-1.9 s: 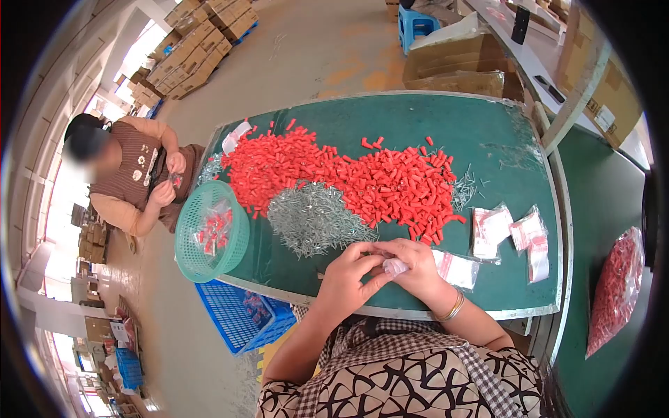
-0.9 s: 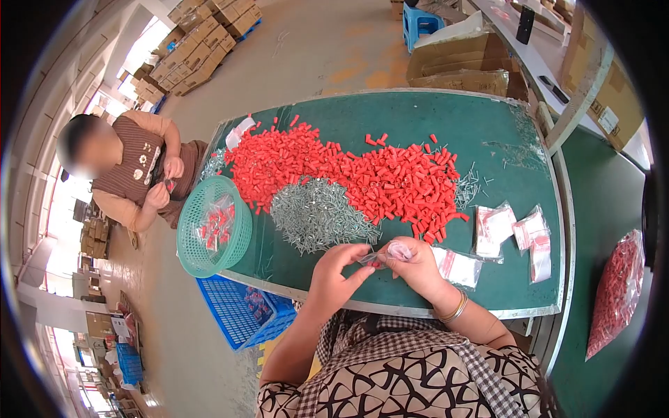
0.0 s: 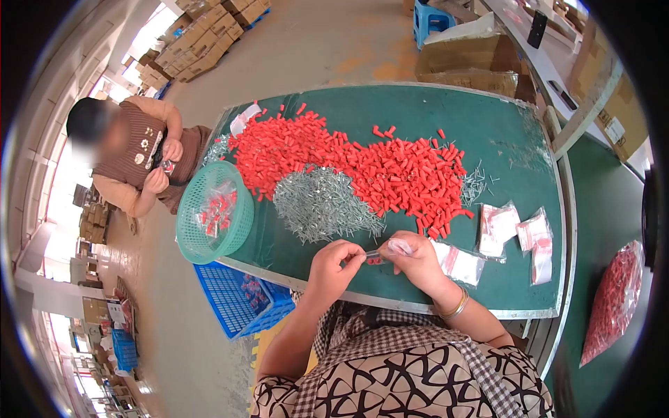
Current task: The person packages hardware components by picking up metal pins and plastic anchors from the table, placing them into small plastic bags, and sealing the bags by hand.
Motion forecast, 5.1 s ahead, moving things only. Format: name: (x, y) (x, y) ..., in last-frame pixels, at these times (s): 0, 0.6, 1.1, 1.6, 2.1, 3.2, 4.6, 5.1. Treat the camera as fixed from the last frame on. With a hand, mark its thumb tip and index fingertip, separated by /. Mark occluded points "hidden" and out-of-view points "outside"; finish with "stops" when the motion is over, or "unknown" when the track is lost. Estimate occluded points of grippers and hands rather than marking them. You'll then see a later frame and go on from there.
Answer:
rolled bundle of small plastic bags: (400, 247) (390, 247) (394, 246) (389, 257) (403, 245) (401, 251) (389, 257) (397, 250)
small clear zip bag: hidden hidden (376, 244) (375, 254) (362, 250) (377, 259) (372, 264) (369, 260)
left hand: (362, 258)/(359, 255) (298, 242)/(297, 232) (364, 250)/(365, 243) (365, 251)/(365, 244) (346, 248)/(345, 246) (370, 262)/(368, 264) (368, 262)/(367, 255) (359, 263)/(352, 261)
right hand: (384, 253)/(382, 255) (374, 264)/(370, 256) (382, 249)/(370, 242) (377, 263)/(361, 260) (377, 260)/(377, 250) (376, 259)/(380, 256) (374, 265)/(370, 267) (378, 256)/(375, 254)

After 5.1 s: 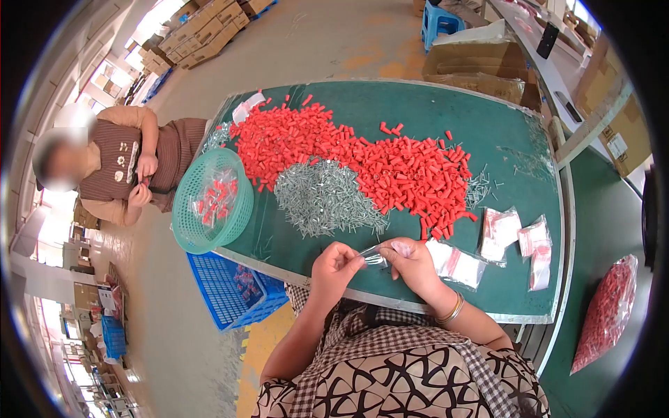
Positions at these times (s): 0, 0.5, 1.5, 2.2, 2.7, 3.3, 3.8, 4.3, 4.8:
rolled bundle of small plastic bags: (401, 249) (403, 249) (401, 250) (401, 251) (396, 256) (393, 263) (385, 272) (395, 260) (397, 254)
left hand: (362, 260)/(355, 258) (365, 258)/(367, 253) (370, 255)/(371, 251) (368, 254)/(359, 243) (366, 258)/(363, 258) (374, 252)/(367, 238) (372, 262)/(363, 231) (342, 237)/(340, 228) (353, 227)/(349, 222)
right hand: (382, 254)/(378, 252) (380, 255)/(385, 260) (380, 256)/(383, 259) (382, 256)/(385, 256) (386, 259)/(388, 257) (389, 260)/(391, 254) (372, 281)/(369, 249) (373, 279)/(372, 247) (377, 273)/(376, 240)

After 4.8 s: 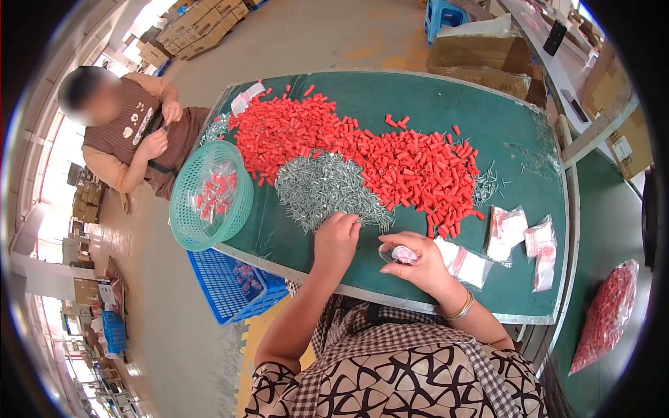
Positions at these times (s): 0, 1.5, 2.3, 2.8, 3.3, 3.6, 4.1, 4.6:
rolled bundle of small plastic bags: (405, 254) (406, 249) (442, 237) (458, 229) (418, 248) (420, 248) (430, 240) (421, 246)
small clear zip bag: (388, 252) (388, 248) (412, 256) (428, 246) (401, 247) (403, 245) (404, 245) (389, 251)
few red plastic anchors: hidden hidden hidden (397, 199) (397, 238) (399, 244) (403, 252) (391, 256)
left hand: (358, 225)/(354, 219) (356, 234)/(357, 230) (373, 217)/(375, 208) (395, 207)/(394, 198) (394, 246)/(394, 234) (395, 246)/(399, 231) (392, 251)/(396, 242) (381, 251)/(386, 233)
right hand: (383, 273)/(382, 240) (385, 267)/(384, 235) (424, 260)/(405, 229) (437, 248)/(421, 219) (395, 263)/(397, 230) (397, 262)/(400, 229) (405, 250)/(403, 229) (400, 252)/(398, 247)

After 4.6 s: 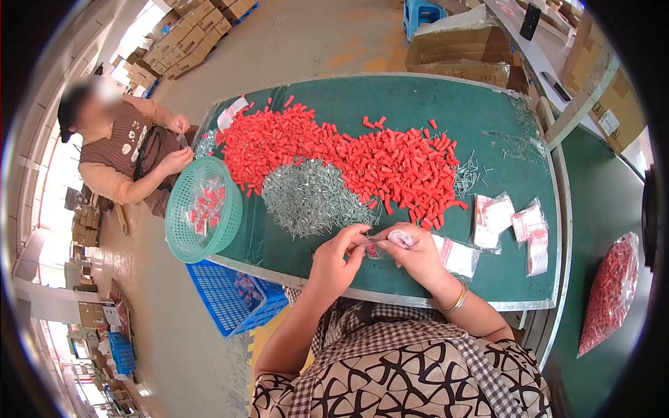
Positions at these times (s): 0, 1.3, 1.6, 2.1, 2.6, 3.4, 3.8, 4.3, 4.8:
small clear zip bag: (370, 247) (377, 256) (369, 251) (370, 249) (198, 215) hidden hidden hidden hidden
small clear zip bag: hidden hidden hidden hidden hidden hidden (391, 256) (363, 245) (371, 248)
few red plastic anchors: (372, 252) (375, 259) (367, 256) (366, 253) (196, 219) hidden hidden hidden hidden
left hand: (362, 247)/(365, 229) (366, 249)/(363, 245) (360, 248)/(358, 246) (364, 250)/(362, 248) (206, 232)/(207, 225) (363, 250)/(363, 242) (381, 250)/(373, 234) (342, 236)/(344, 236) (371, 252)/(364, 228)
right hand: (380, 247)/(378, 242) (378, 251)/(378, 246) (383, 247)/(384, 244) (376, 248)/(379, 247) (375, 248)/(371, 244) (391, 225)/(377, 225) (389, 230)/(377, 225) (377, 248)/(375, 228) (377, 249)/(369, 244)

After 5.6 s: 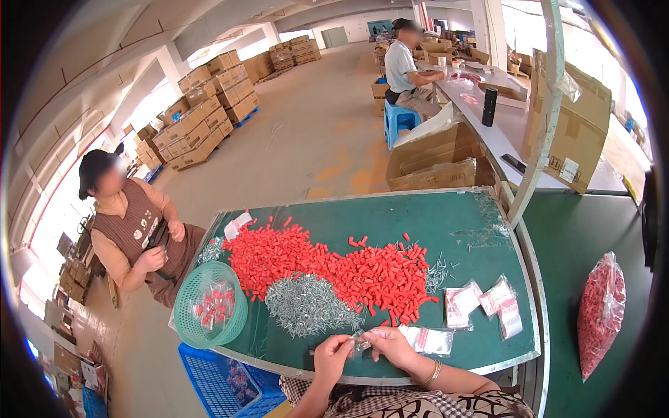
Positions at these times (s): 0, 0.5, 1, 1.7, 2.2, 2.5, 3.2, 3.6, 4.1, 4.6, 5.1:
rolled bundle of small plastic bags: (382, 333) (383, 331) (378, 334) (382, 332) (378, 340) (375, 344) (373, 343) (368, 351) (375, 339) stops
small clear zip bag: (359, 344) (353, 341) (353, 341) (361, 342) (357, 328) (353, 332) (356, 336) (357, 346) (362, 339) stops
left hand: (351, 342)/(352, 340) (345, 337)/(346, 336) (347, 336)/(347, 335) (352, 339)/(352, 338) (360, 343)/(354, 337) (352, 342)/(350, 338) (351, 344)/(348, 342) (350, 349)/(349, 351) (338, 329)/(337, 320) (340, 322)/(339, 321) (338, 327)/(340, 324)
right hand: (363, 337)/(362, 344) (364, 337)/(362, 340) (361, 338)/(359, 339) (365, 335)/(368, 344) (366, 343)/(365, 339) (364, 345)/(361, 341) (364, 345)/(362, 330) (358, 362)/(350, 337) (359, 358)/(355, 333) (362, 352)/(359, 328) (362, 351)/(359, 327)

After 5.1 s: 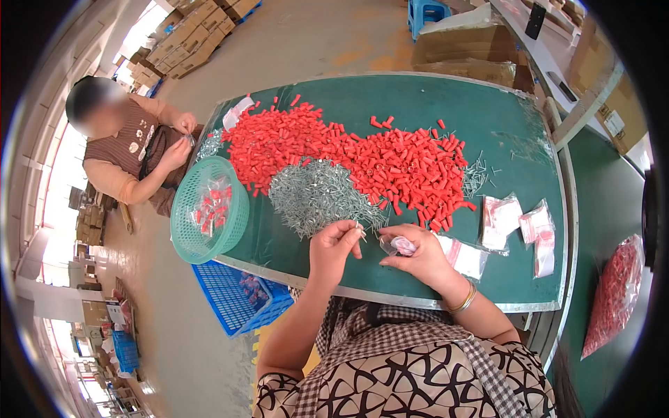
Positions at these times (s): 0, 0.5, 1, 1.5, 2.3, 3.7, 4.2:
pinch of metal pins: (361, 230) (383, 244) hidden hidden hidden hidden hidden
few red plastic anchors: hidden hidden hidden hidden (396, 188) (392, 257) (388, 257)
left hand: (356, 231)/(359, 226) (381, 247)/(380, 238) (367, 221)/(368, 213) (384, 204)/(380, 201) (400, 204)/(396, 198) (375, 252)/(376, 245) (382, 250)/(381, 246)
right hand: (384, 265)/(383, 233) (383, 265)/(383, 233) (381, 272)/(379, 240) (389, 259)/(392, 226) (384, 271)/(381, 239) (393, 248)/(390, 243) (394, 248)/(390, 250)

